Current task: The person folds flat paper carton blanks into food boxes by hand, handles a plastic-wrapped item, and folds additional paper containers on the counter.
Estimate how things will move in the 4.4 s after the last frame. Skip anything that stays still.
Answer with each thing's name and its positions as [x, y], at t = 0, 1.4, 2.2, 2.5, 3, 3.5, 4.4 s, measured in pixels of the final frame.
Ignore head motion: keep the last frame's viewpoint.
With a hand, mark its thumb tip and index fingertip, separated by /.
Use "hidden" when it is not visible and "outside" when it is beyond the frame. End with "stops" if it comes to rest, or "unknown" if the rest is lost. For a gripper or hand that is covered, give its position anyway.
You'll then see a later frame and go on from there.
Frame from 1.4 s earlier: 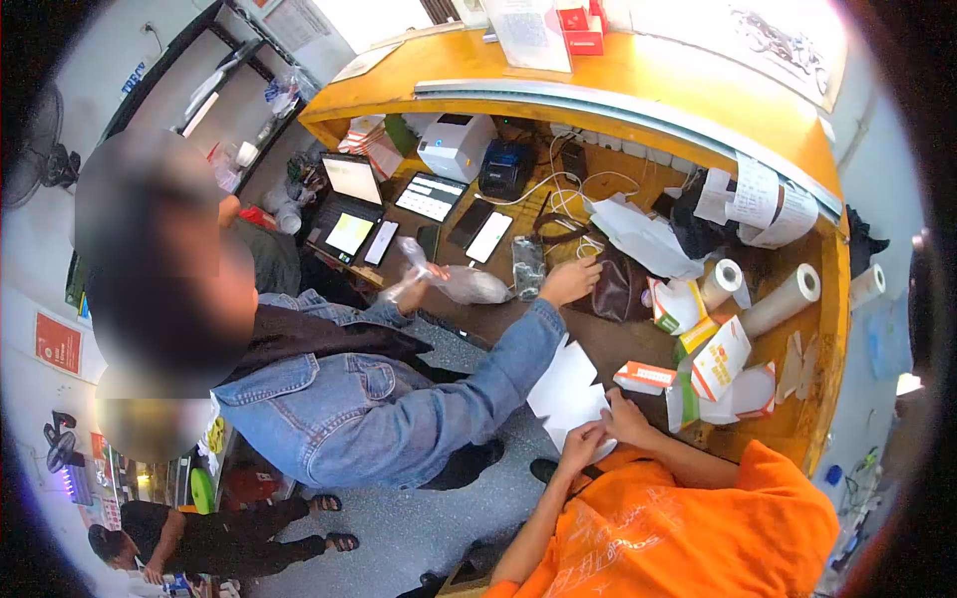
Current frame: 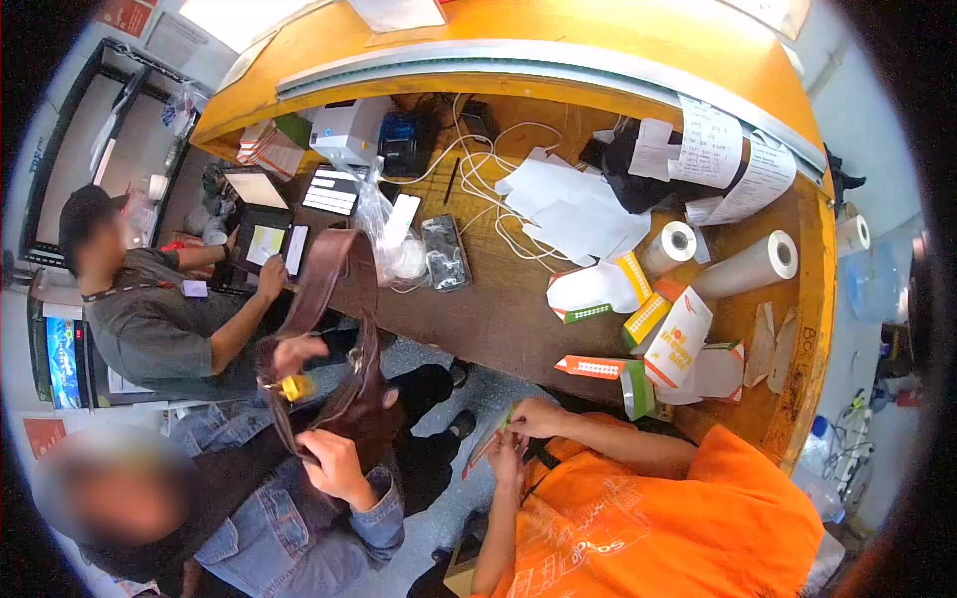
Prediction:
printed paper food carton: [492, 435] [465, 450] [465, 452] [466, 451] [471, 455] [470, 448] [465, 442]
dark plastic-wrapped item: [446, 251] [419, 215] [292, 238] [305, 226] [336, 230] [318, 250] [326, 326]
left hand: [512, 428]/[511, 425] [477, 438]/[474, 439] [476, 445]/[471, 444] [478, 445]/[474, 446] [468, 441]/[470, 442] [378, 451]/[387, 457] [474, 447]/[472, 439]
right hand: [511, 423]/[518, 421] [487, 244]/[382, 217] [335, 334]/[312, 171] [340, 335]/[347, 162] [354, 348]/[356, 176] [358, 324]/[348, 199] [388, 331]/[312, 327]

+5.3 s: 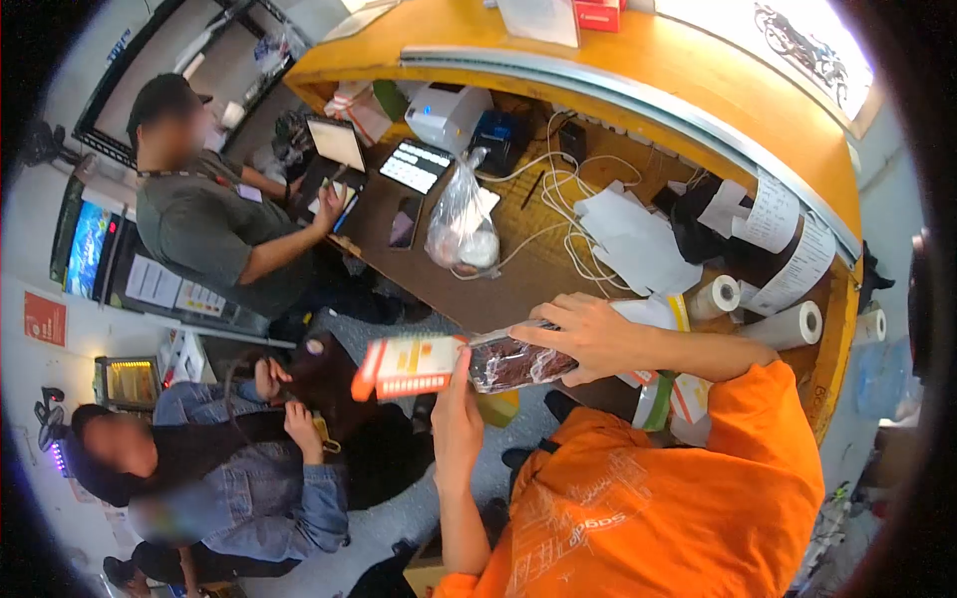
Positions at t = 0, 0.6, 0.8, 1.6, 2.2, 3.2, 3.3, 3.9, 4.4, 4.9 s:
printed paper food carton: [425, 365] [458, 353] [465, 356] [469, 366] [465, 367] [478, 369] [473, 369] [472, 371] [464, 432] [477, 419]
dark plastic-wrapped item: [519, 359] [531, 391] [539, 392] [546, 397] [538, 397] [542, 402] [541, 402] [535, 398] [518, 292] [518, 264]
left hand: [468, 391]/[458, 354] [517, 419]/[501, 374] [524, 417]/[512, 372] [533, 418]/[506, 382] [524, 423]/[513, 378] [527, 429]/[516, 383] [527, 429]/[516, 383] [506, 426]/[490, 379] [486, 454]/[446, 417] [503, 443]/[446, 415]
right hand: [572, 373]/[519, 330] [573, 403]/[523, 367] [578, 405]/[530, 367] [582, 407]/[536, 373] [578, 408]/[529, 374] [578, 414]/[531, 379] [577, 415]/[529, 379] [569, 410]/[529, 370] [533, 322]/[533, 278] [515, 293]/[539, 256]

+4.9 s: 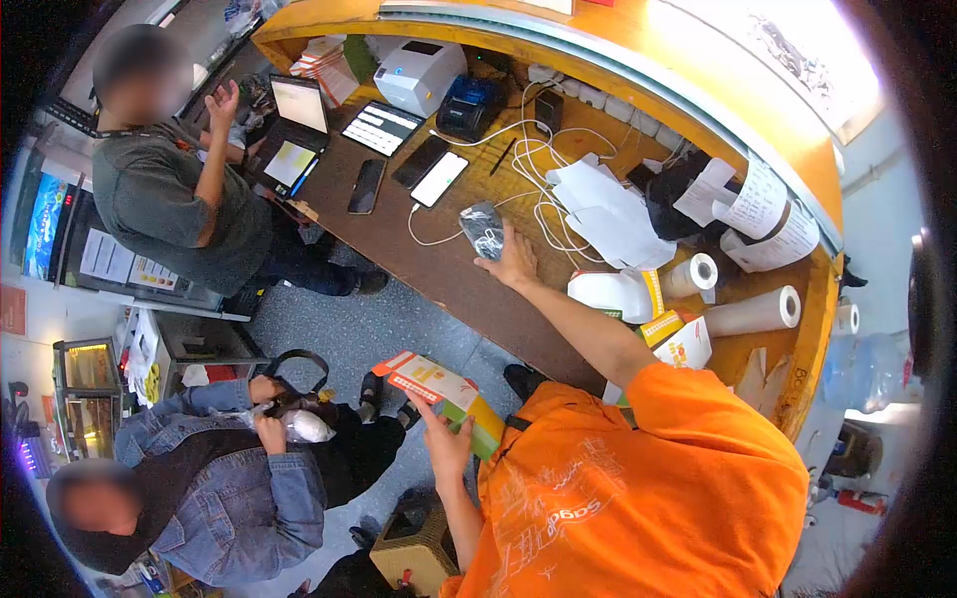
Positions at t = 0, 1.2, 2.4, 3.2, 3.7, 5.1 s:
printed paper food carton: [444, 395] [460, 406] [428, 420] [449, 409] [436, 441] [418, 439]
left hand: [472, 420]/[410, 390] [448, 391]/[453, 390] [466, 405]/[456, 393] [494, 397]/[482, 385] [402, 433]/[408, 418] [442, 419]/[440, 416]
right hand: [483, 260]/[509, 223] [479, 387]/[470, 372] [474, 388]/[481, 384] [479, 384]/[477, 382] [471, 451]/[427, 418] [450, 411]/[440, 398]

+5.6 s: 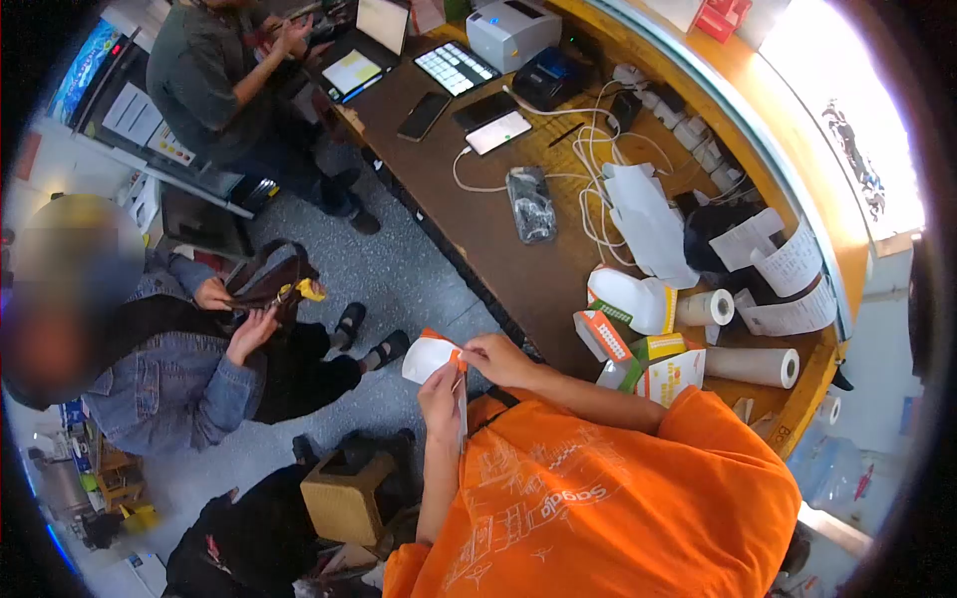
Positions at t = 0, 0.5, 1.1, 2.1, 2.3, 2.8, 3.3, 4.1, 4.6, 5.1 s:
printed paper food carton: [435, 362] [432, 364] [436, 344] [432, 300] [423, 334] [434, 356] [433, 359] [433, 358] [422, 346] [413, 350]
left hand: [452, 362]/[456, 358] [449, 365]/[454, 360] [452, 356]/[449, 345] [464, 357]/[459, 348] [471, 357]/[466, 357] [477, 361]/[481, 360] [477, 357]/[481, 355] [475, 364]/[480, 358] [470, 355]/[469, 349] [459, 355]/[455, 345]
right hand: [465, 355]/[471, 356] [463, 353]/[465, 351] [466, 355]/[460, 347] [492, 323]/[481, 303] [490, 346]/[476, 330] [490, 348]/[489, 344] [489, 347]/[488, 343] [483, 348]/[481, 345] [477, 350]/[473, 347] [469, 349]/[468, 347]

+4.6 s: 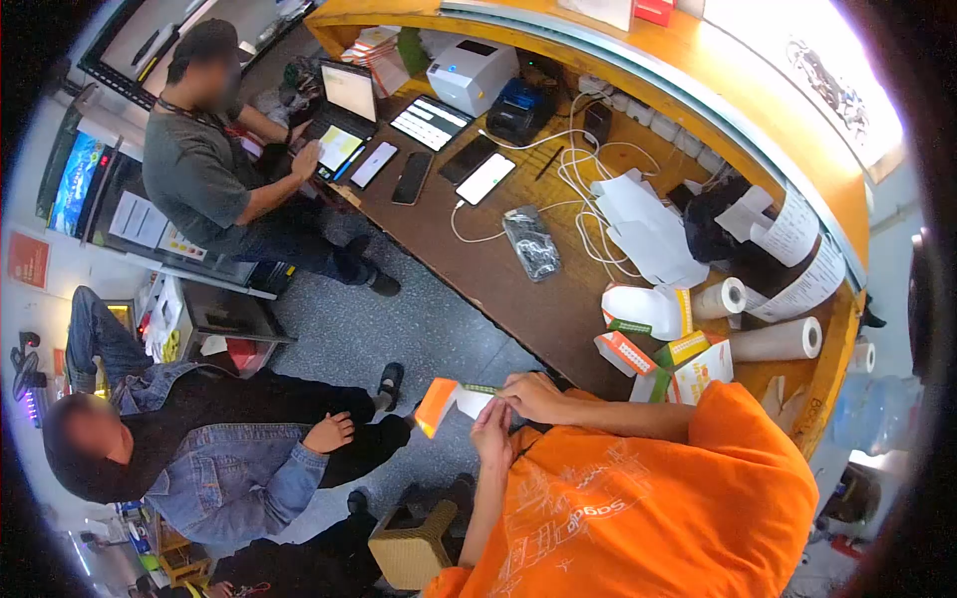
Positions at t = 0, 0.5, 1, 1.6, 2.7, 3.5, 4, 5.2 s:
printed paper food carton: [456, 402] [448, 407] [451, 407] [453, 410] [453, 405] [453, 426] [490, 446] [462, 437]
left hand: [503, 401]/[501, 395] [492, 403]/[488, 394] [490, 392]/[489, 381] [496, 397]/[494, 387] [494, 391]/[496, 382] [479, 404]/[480, 392] [459, 433]/[464, 430] [450, 439]/[442, 432]
right hand: [507, 396]/[503, 394] [498, 398]/[497, 395] [495, 392]/[494, 389] [501, 394]/[501, 390] [499, 384]/[501, 385] [484, 403]/[476, 384] [506, 476]/[467, 448] [471, 426]/[470, 421]

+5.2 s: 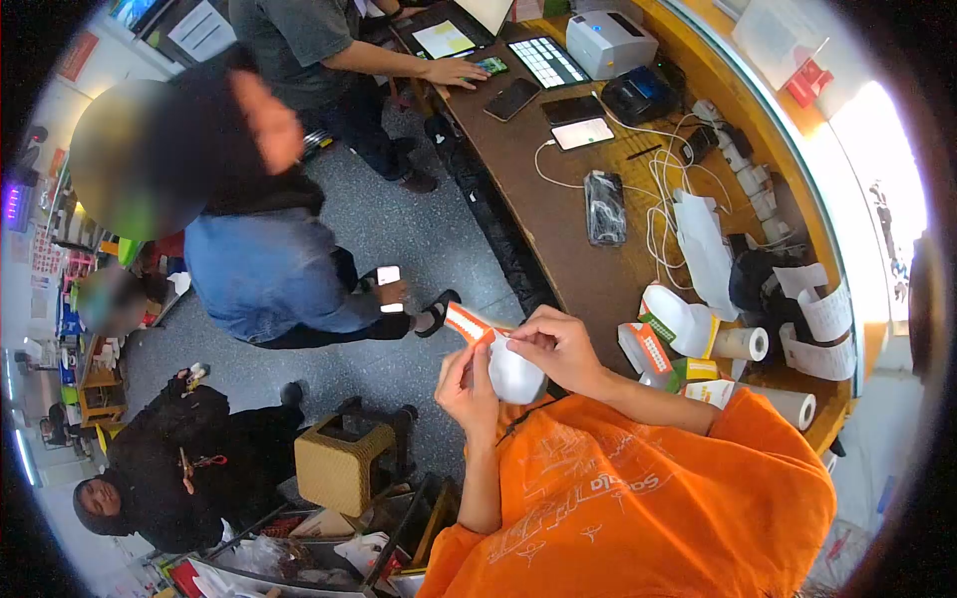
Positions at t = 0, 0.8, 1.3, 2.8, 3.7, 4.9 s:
printed paper food carton: [498, 353] [466, 330] [519, 341] [704, 253] [739, 249] [721, 228]
left hand: [482, 350]/[475, 340] [503, 344]/[497, 324] [462, 337]/[466, 326] [611, 216]/[610, 198] [603, 224]/[605, 213] [539, 237]/[525, 215]
right hand: [517, 343]/[518, 337] [510, 333]/[505, 320] [541, 297]/[533, 291] [742, 269]/[724, 272] [784, 242]/[784, 243] [600, 249]/[599, 253]

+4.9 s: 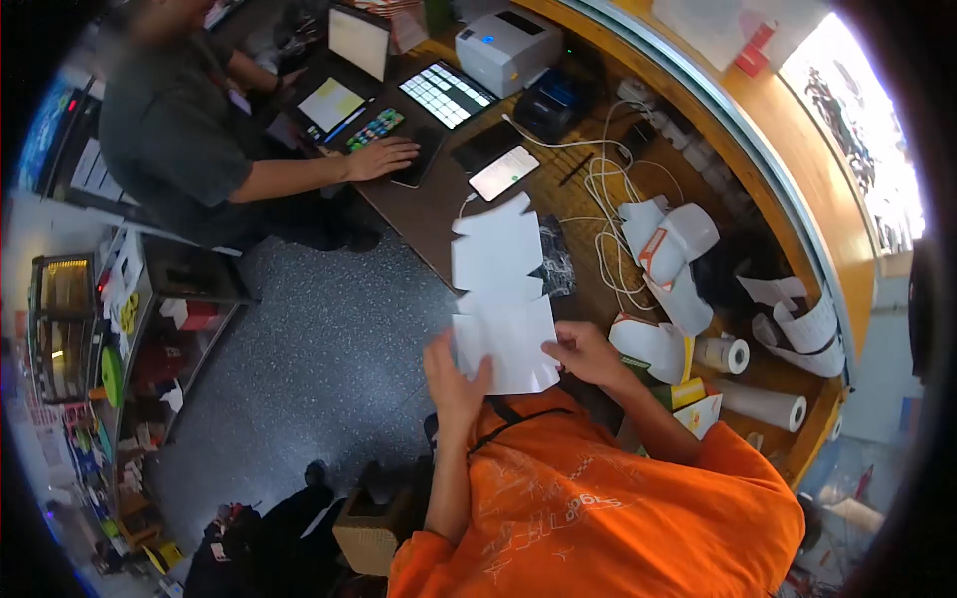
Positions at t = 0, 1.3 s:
flat white carton blank: [501, 299] [482, 330]
left hand: [481, 353]/[460, 332] [529, 381]/[535, 381]
right hand: [547, 345]/[547, 346] [539, 375]/[541, 368]

